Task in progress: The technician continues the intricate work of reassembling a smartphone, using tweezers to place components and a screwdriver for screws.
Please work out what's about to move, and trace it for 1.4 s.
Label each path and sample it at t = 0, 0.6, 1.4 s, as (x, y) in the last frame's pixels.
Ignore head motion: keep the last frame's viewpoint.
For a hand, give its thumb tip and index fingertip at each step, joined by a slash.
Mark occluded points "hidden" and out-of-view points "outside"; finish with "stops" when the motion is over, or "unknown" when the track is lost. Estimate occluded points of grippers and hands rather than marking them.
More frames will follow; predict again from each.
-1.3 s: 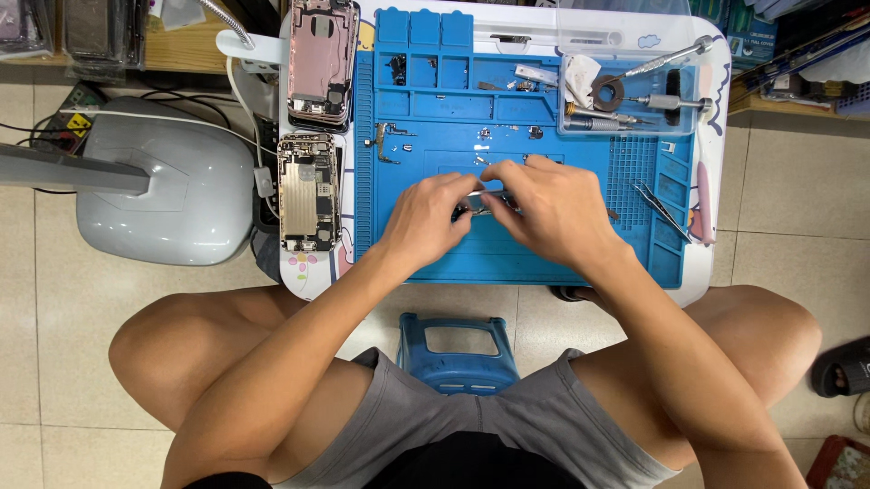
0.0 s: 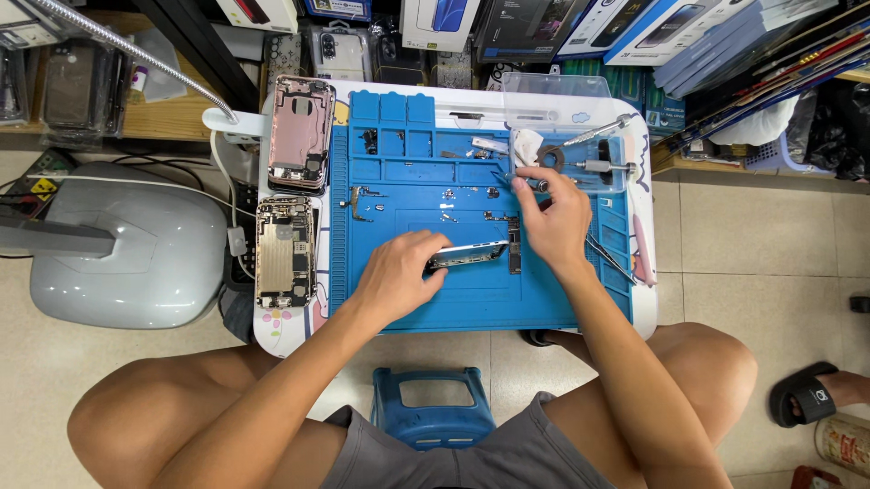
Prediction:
blue and silver precision screwdriver: (527, 185) (525, 184) (523, 233)
left hand: (439, 271)/(448, 254) (456, 270)/(451, 255) (451, 253)/(466, 258)
right hand: (520, 177)/(518, 170) (516, 177)/(514, 169) (505, 222)/(515, 229)

